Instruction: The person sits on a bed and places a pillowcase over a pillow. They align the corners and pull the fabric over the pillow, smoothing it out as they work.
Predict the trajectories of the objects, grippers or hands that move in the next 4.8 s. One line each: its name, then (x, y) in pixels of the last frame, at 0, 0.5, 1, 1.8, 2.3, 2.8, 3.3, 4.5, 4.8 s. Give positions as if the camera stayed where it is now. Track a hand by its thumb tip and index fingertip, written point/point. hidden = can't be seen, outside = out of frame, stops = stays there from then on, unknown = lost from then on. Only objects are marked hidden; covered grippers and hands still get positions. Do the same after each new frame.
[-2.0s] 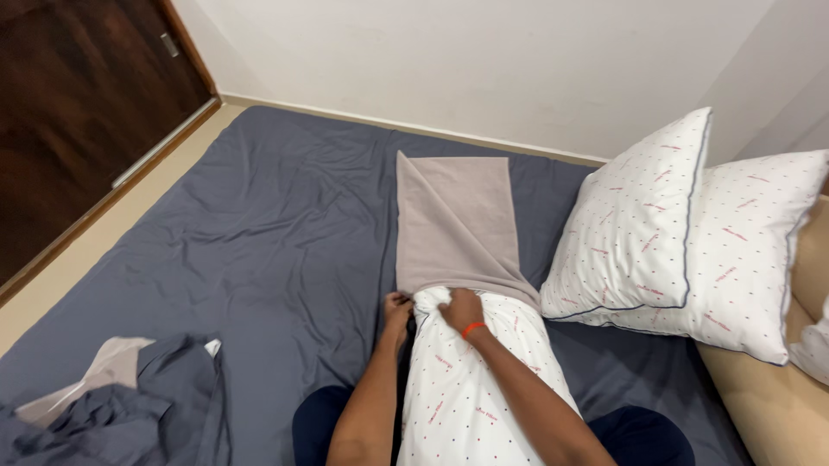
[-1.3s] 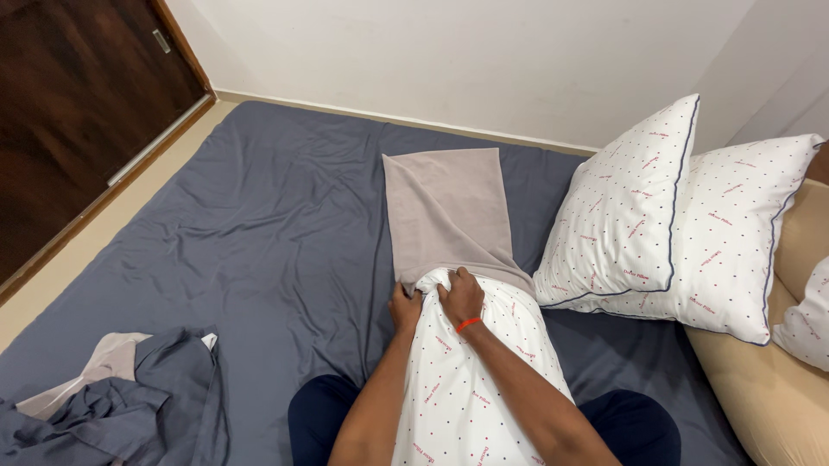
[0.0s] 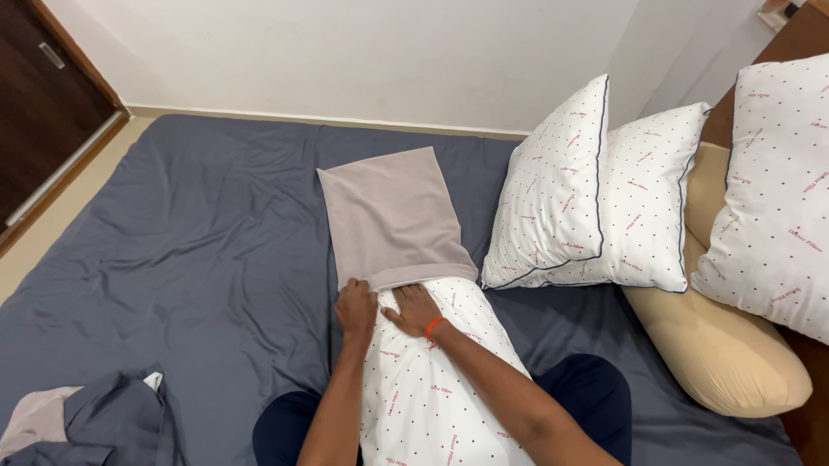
light taupe pillowcase: (394, 220) (396, 233) (405, 232) (400, 235) (403, 249) (407, 253) (409, 269) stops
left hand: (369, 293)/(366, 291) (374, 329)/(375, 322) (364, 326)/(369, 316) (388, 316)/(377, 304) (366, 339)/(364, 330) (393, 334)/(392, 324) (393, 343)/(387, 328) (407, 341)/(403, 338) (410, 347)/(402, 342)
right hand: (383, 310)/(392, 284) (465, 283)/(464, 275) (489, 296)/(482, 286) (465, 284)/(463, 275) (485, 306)/(488, 307) (490, 322)/(483, 319) (473, 322)/(472, 308) (480, 322)/(484, 322) (445, 337)/(440, 323)

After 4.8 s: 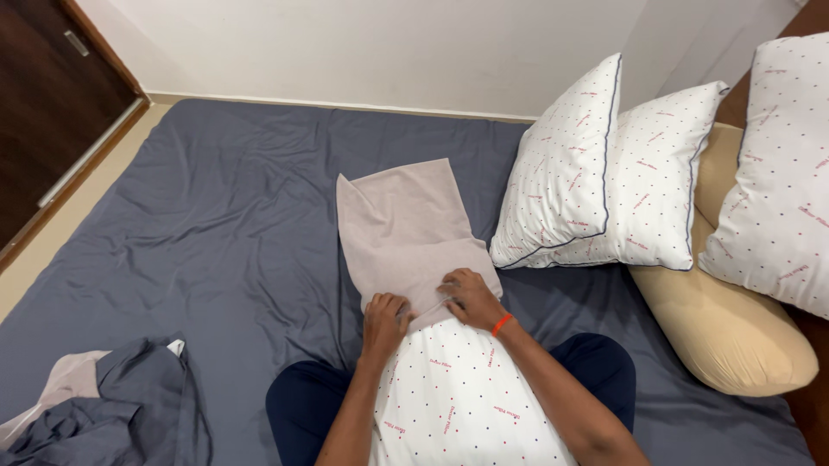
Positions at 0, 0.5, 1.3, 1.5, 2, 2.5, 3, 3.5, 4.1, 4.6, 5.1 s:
left hand: (413, 315)/(406, 309) (405, 317)/(397, 310) (390, 318)/(382, 318) (441, 302)/(436, 295) (463, 303)/(458, 304) (478, 305)/(471, 304) (483, 302)/(477, 301) (471, 321)/(467, 314) (399, 317)/(390, 305) (385, 316)/(383, 319) (368, 326)/(367, 322)
right hand: (446, 304)/(442, 291) (437, 305)/(432, 305) (465, 300)/(460, 291) (476, 298)/(476, 289) (496, 299)/(493, 291) (496, 298)/(494, 289) (493, 307)/(492, 303) (493, 313)/(489, 307) (480, 303)/(479, 298) (437, 308)/(439, 298) (397, 317)/(395, 317)

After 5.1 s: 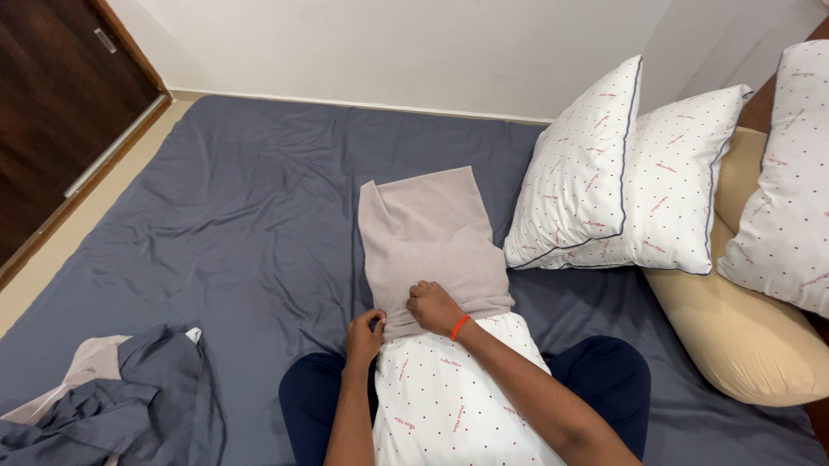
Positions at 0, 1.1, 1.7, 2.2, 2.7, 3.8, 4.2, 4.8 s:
left hand: (384, 320)/(383, 316) (386, 325)/(383, 316) (427, 312)/(419, 307) (443, 315)/(437, 308) (450, 315)/(446, 316) (495, 323)/(488, 306) (471, 302)/(469, 297) (390, 331)/(385, 303)
right hand: (412, 311)/(411, 311) (416, 318)/(408, 320) (453, 304)/(452, 303) (474, 302)/(478, 300) (499, 303)/(500, 296) (512, 312)/(507, 309) (513, 317)/(509, 308) (500, 314)/(495, 296)

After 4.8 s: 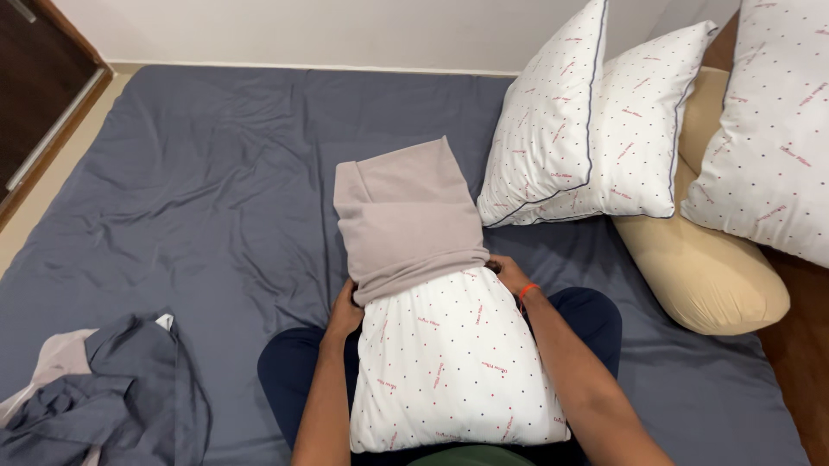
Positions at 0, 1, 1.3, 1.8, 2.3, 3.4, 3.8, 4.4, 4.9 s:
white dotted pillow: (434, 316) (422, 296) (413, 293) (416, 296) (417, 301) stops
light taupe pillowcase: (408, 217) (395, 213) (385, 210) (386, 216) (389, 217) (388, 219) (387, 219) (395, 224) (391, 227)
left hand: (366, 301)/(358, 275) (342, 289)/(334, 282) (362, 275)/(358, 255) (383, 284)/(384, 280) (363, 271)/(359, 267) (359, 265)/(356, 263) (351, 237)/(350, 234) (346, 244)/(348, 239) (341, 255)/(338, 253)
right hand: (474, 275)/(468, 258) (453, 254)/(450, 246) (461, 236)/(454, 225) (433, 256)/(431, 251) (437, 265)/(429, 265) (402, 232)/(396, 220) (390, 231)/(387, 233) (380, 231)/(378, 232) (371, 231)/(368, 223)

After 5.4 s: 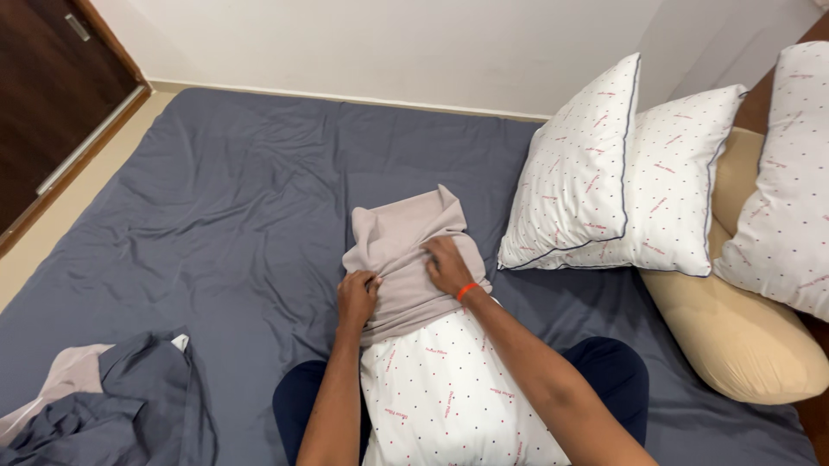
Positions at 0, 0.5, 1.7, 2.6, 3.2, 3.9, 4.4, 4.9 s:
left hand: (381, 279)/(376, 275) (423, 273)/(421, 271) (418, 282)/(414, 281) (417, 285)/(413, 282) (355, 297)/(354, 288) (366, 282)/(362, 271) (372, 293)/(370, 291) (375, 296)/(380, 273)
right hand: (429, 261)/(424, 249) (450, 262)/(447, 259) (479, 264)/(475, 251) (442, 276)/(441, 275) (447, 275)/(445, 273) (415, 271)/(417, 267) (389, 286)/(387, 287) (411, 280)/(414, 258)

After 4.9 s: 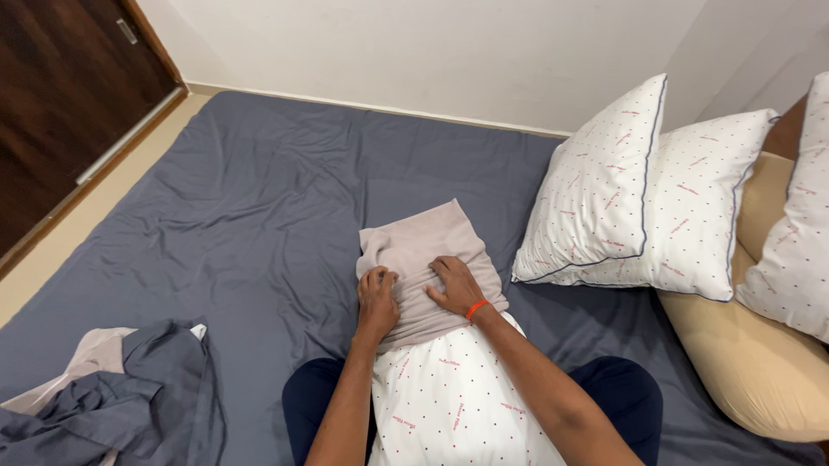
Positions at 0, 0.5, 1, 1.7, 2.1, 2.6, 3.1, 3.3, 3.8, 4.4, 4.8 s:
left hand: (390, 300)/(395, 278) (392, 309)/(405, 289) (459, 294)/(454, 265) (454, 294)/(451, 281) (453, 296)/(452, 280) (451, 299)/(449, 279) (453, 299)/(449, 278) (455, 300)/(452, 280) (460, 303)/(459, 296) (482, 284)/(478, 285) (480, 284)/(480, 285)
right hand: (426, 286)/(430, 265) (443, 282)/(457, 259) (466, 284)/(481, 277) (499, 280)/(493, 264) (491, 275)/(486, 271) (494, 295)/(490, 264) (485, 285)/(480, 277) (493, 294)/(482, 287) (492, 281)/(486, 274) (504, 283)/(497, 277) (498, 283)/(494, 280)

